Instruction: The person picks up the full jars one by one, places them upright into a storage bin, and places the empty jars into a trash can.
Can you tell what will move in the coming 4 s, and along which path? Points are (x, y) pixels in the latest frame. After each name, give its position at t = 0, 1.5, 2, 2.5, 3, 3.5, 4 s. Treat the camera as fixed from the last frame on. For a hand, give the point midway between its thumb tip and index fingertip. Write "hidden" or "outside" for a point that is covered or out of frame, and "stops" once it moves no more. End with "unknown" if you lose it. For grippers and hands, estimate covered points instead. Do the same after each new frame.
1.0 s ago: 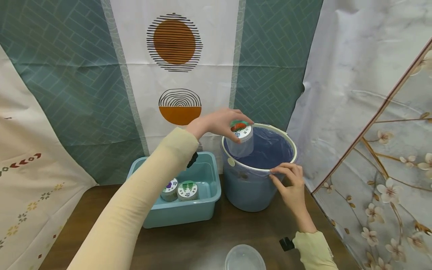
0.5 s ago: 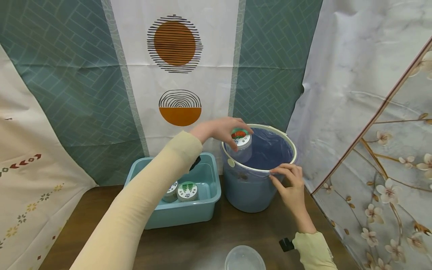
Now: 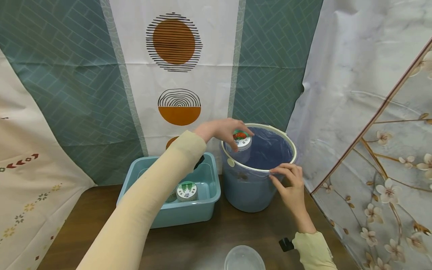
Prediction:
left hand: (245, 143) (243, 157) (236, 179) (239, 190) (255, 254) outside outside
right hand: (269, 175) (269, 174) (276, 170) (280, 169) stops

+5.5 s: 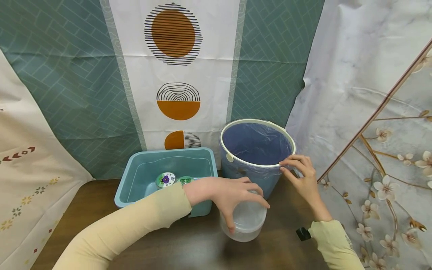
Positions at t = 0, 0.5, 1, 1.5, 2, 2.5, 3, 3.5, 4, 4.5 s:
round translucent plastic jar: (243, 218) (248, 192) (250, 150) (253, 131) (246, 135) (242, 134) (242, 132) (255, 159) stops
left hand: (250, 221) (256, 191) (259, 149) (260, 128) (253, 132) (248, 131) (247, 129) (243, 130) (240, 130) (238, 129)

